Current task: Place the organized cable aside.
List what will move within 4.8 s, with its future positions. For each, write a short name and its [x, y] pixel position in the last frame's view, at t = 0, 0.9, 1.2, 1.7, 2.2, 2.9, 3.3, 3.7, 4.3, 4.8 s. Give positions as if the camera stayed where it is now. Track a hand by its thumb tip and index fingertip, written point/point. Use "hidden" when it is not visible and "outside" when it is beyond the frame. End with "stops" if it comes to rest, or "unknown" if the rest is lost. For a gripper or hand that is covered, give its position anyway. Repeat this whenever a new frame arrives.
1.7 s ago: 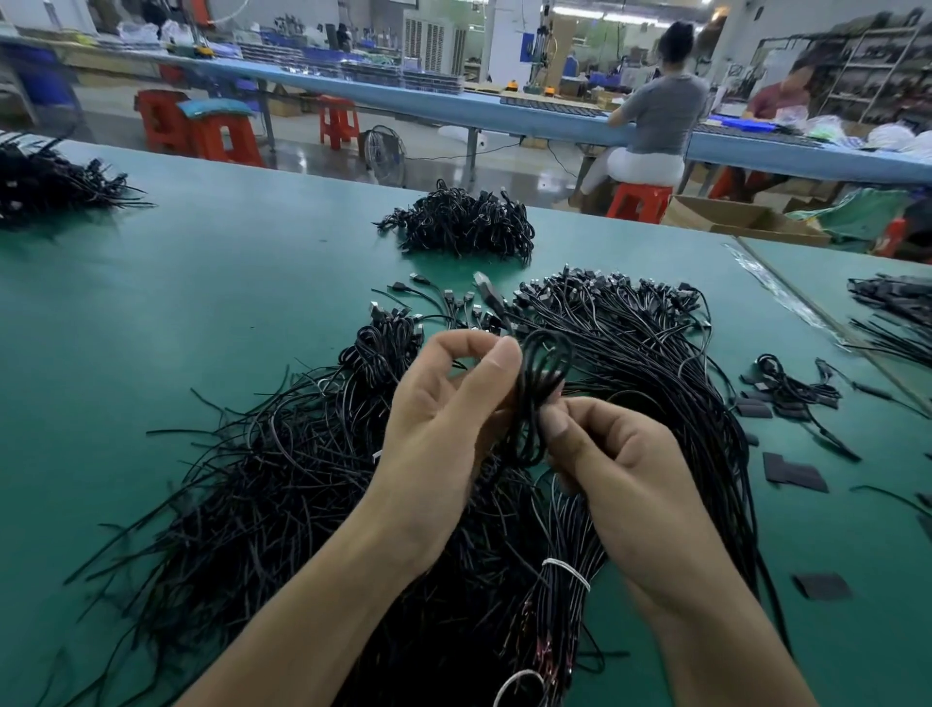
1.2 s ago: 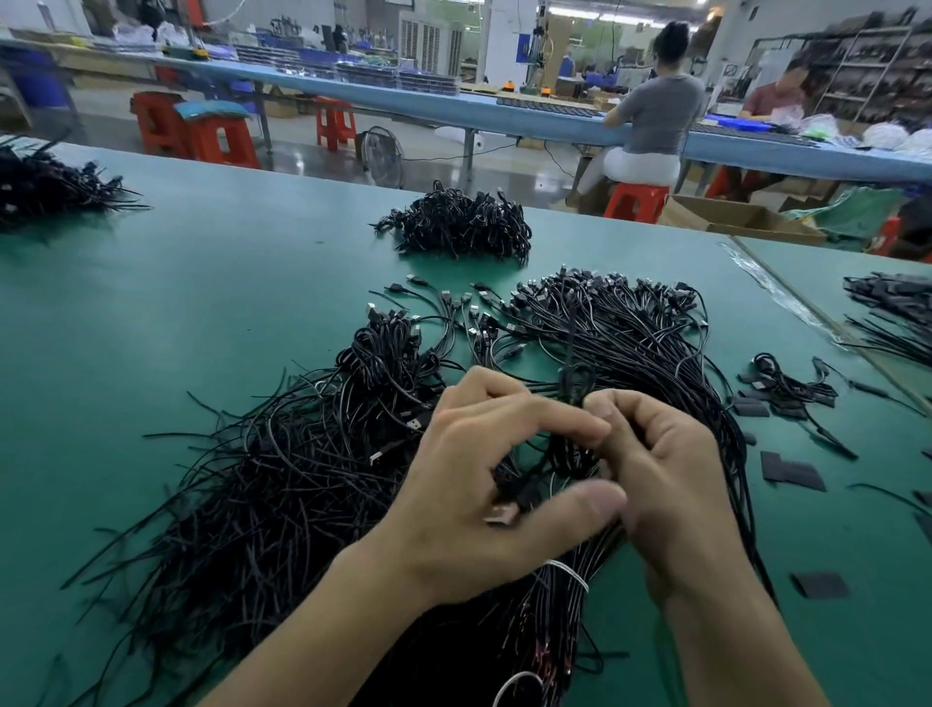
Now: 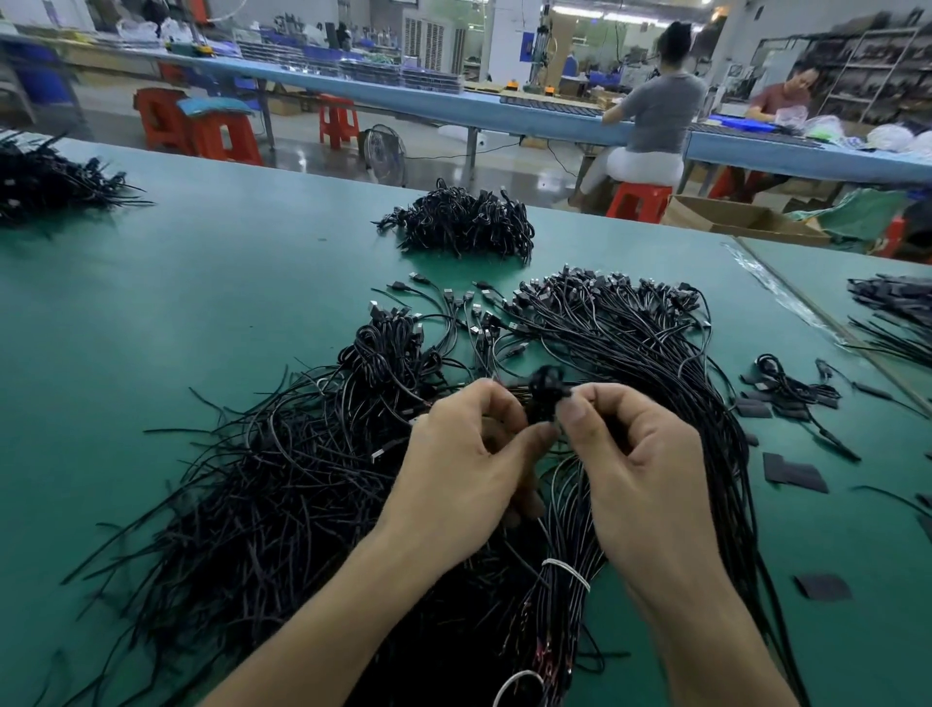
black USB cable: [543, 401] [425, 331] [399, 342] hidden hidden hidden hidden hidden hidden hidden
black USB cable: hidden hidden [598, 404] [457, 448] [477, 409] [537, 442] [539, 370] [532, 384] [482, 430] [514, 466]
left hand: [561, 421]/[535, 426] [443, 354]/[413, 318] [423, 356]/[408, 328] [531, 361]/[528, 390] [363, 238]/[354, 343] [537, 454]/[515, 456] [478, 328]/[438, 381] [529, 411]/[459, 464] [509, 356]/[545, 388] [572, 387]/[570, 535]
right hand: [558, 396]/[547, 411] [560, 432]/[578, 407] [575, 399]/[599, 403] [433, 490]/[458, 551] [590, 429]/[572, 447] [492, 475]/[518, 334] [661, 394]/[646, 410] [621, 384]/[576, 392] [478, 484]/[490, 528] [571, 395]/[548, 436]

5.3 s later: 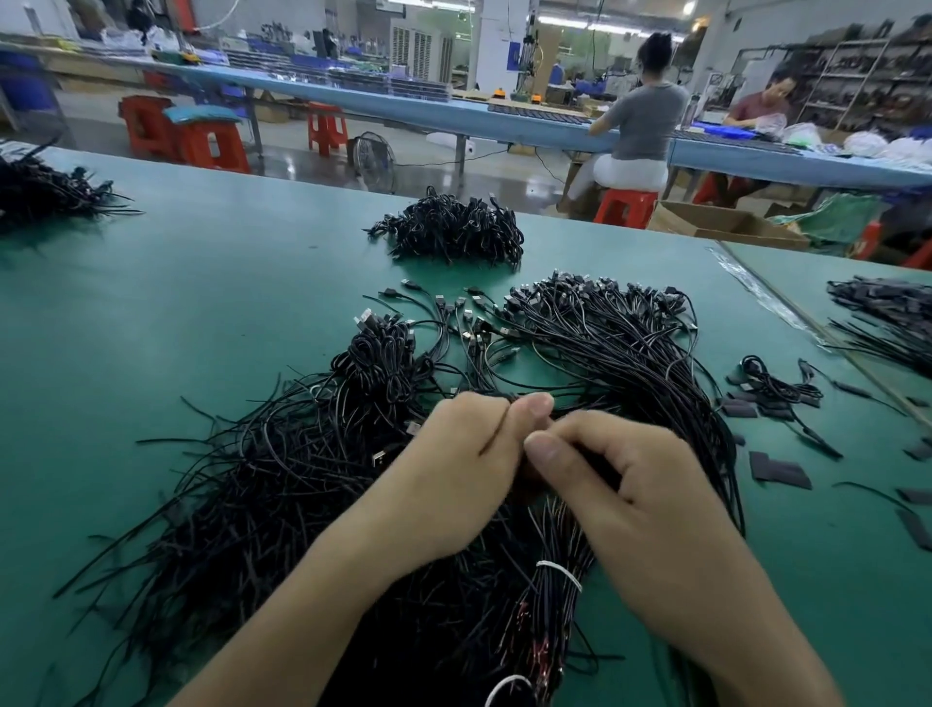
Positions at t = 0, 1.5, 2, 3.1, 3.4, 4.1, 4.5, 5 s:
black USB cable: [524, 469] [526, 473] [503, 439] [522, 445] [494, 414] [480, 402] [483, 498] [513, 511]
thin black tie: hidden hidden hidden [464, 396] [425, 383] [425, 390] [458, 420] [505, 465]
left hand: [544, 387]/[568, 468] [564, 413]/[502, 496] [509, 366]/[526, 452] [535, 377]/[575, 412] [481, 351]/[551, 401] [469, 342]/[493, 436] [516, 464]/[512, 496] [559, 611]/[577, 529]
right hand: [524, 445]/[524, 483] [545, 435]/[559, 452] [541, 410]/[548, 430] [518, 431]/[515, 403] [510, 429]/[498, 415] [482, 465]/[476, 466] [494, 489]/[493, 498] [505, 482]/[496, 449]

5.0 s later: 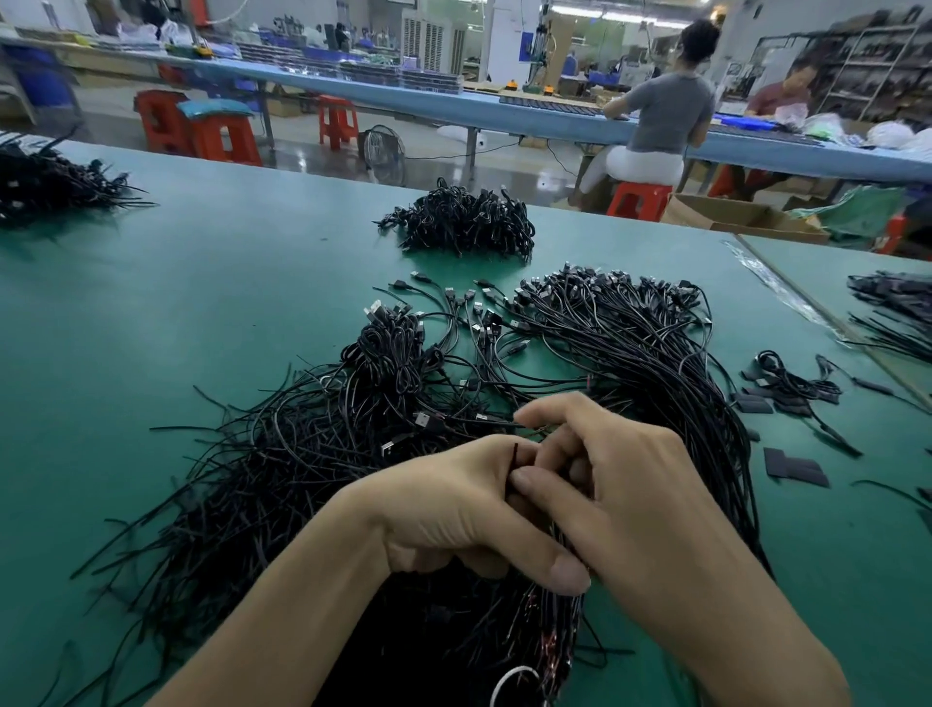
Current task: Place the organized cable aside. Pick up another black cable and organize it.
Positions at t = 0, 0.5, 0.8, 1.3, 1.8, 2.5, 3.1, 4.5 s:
black USB cable: [521, 503] [526, 496] [531, 456] [531, 401] [542, 430] [534, 387] [546, 413] [398, 341]
thin black tie: [514, 456] [516, 479] [558, 409] [530, 407] [530, 407] [529, 407] hidden hidden
left hand: [567, 604]/[586, 522] [577, 579]/[576, 534] [559, 448]/[583, 434] [536, 400]/[528, 397] [559, 397]/[572, 408] [490, 340]/[530, 349] [569, 440]/[531, 395] [413, 342]/[412, 329]
right hand: [514, 474]/[505, 440] [515, 470]/[515, 485] [567, 409]/[566, 419] [538, 404]/[531, 410] [546, 405]/[532, 415] [536, 409]/[520, 432] [557, 405]/[545, 431] [530, 441]/[519, 403]

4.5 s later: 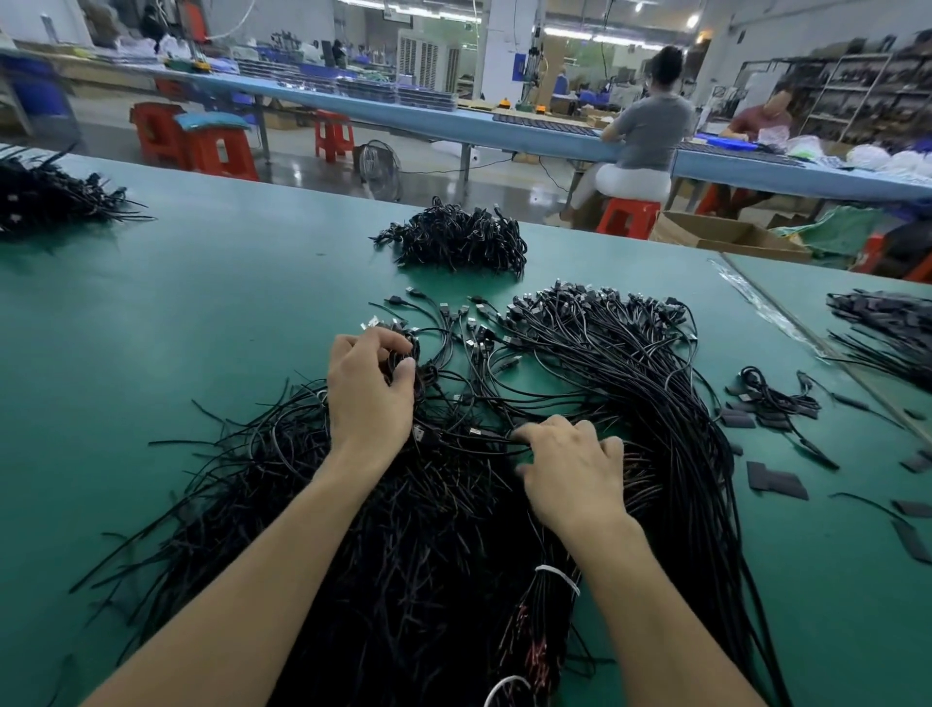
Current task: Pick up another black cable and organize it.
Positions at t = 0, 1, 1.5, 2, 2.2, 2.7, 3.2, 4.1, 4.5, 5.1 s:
black USB cable: hidden [476, 298] [457, 324] [433, 354] [416, 336] [396, 354] [484, 439] [473, 420] [493, 429] [461, 423]
left hand: [410, 358]/[409, 346] [397, 328]/[401, 363] unknown
right hand: [523, 454]/[512, 417] [625, 401]/[611, 422] unknown

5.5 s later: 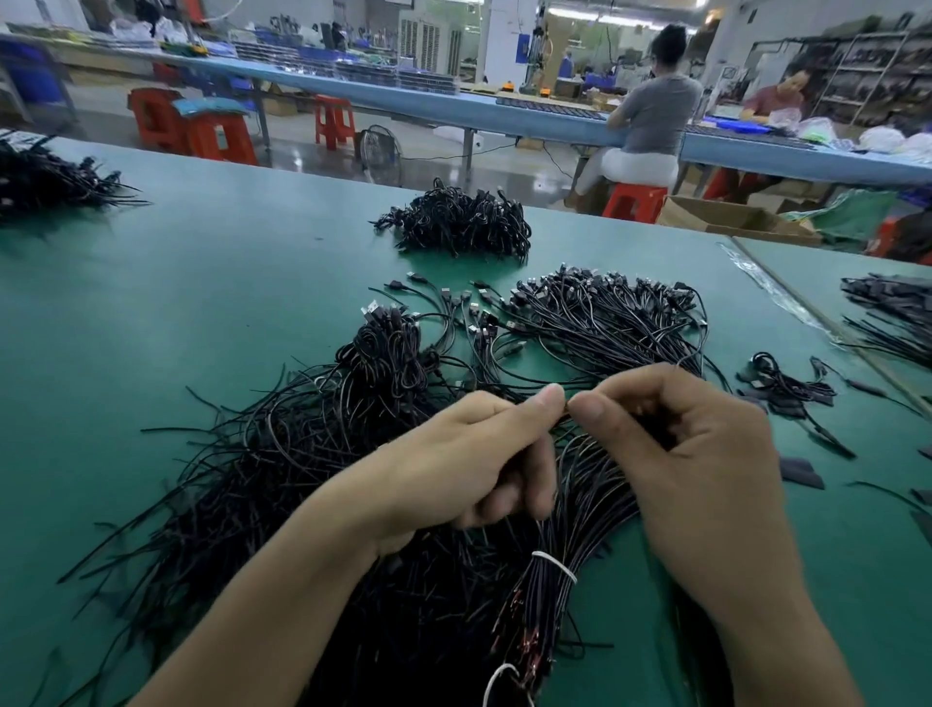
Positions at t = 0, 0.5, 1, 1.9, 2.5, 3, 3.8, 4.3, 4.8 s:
black USB cable: [517, 459] [473, 397] [488, 477] [469, 395] [446, 370] [528, 430] [492, 482] [523, 505] [526, 486]
thin black tie: hidden hidden hidden hidden hidden [469, 379] [499, 429] [519, 462] [521, 473]
left hand: [561, 379]/[542, 503] [491, 339]/[526, 340] [558, 396]/[513, 488] [464, 347]/[491, 413] [426, 310]/[481, 400] [535, 380]/[565, 394] [516, 437]/[504, 473] unknown
right hand: [576, 406]/[578, 419] [496, 467]/[476, 468] [546, 438]/[548, 437] [562, 399]/[559, 435] [528, 495]/[532, 510] [530, 422]/[523, 408] [497, 460]/[495, 466] [511, 480]/[510, 447] [525, 457]/[519, 467]

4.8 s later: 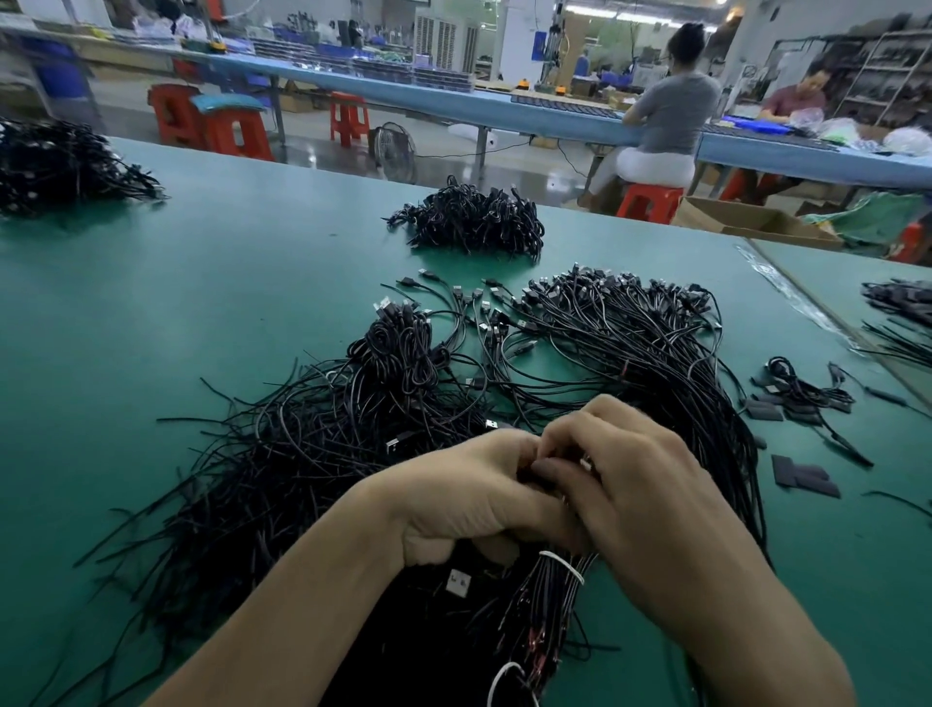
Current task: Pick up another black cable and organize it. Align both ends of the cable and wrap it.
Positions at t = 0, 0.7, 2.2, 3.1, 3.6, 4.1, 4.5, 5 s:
black USB cable: [534, 484] [592, 372] [551, 411] [540, 382] [389, 326] hidden hidden hidden
black USB cable: hidden hidden hidden hidden hidden [542, 430] [604, 322] [560, 343]
thin black tie: [530, 471] [577, 384] hidden [544, 407] hidden hidden hidden hidden
left hand: [562, 509]/[550, 482] [572, 398]/[572, 365] [597, 411]/[556, 366] [568, 427]/[548, 335] [407, 328]/[375, 302] [431, 333]/[447, 322] [579, 320]/[560, 377] [464, 308]/[437, 383]
right hand: [534, 455]/[528, 465] [597, 390]/[573, 404] [562, 421]/[549, 422] [560, 419]/[536, 429] [556, 415]/[548, 405] [532, 423]/[529, 422] [661, 338]/[661, 319] [678, 390]/[653, 389]

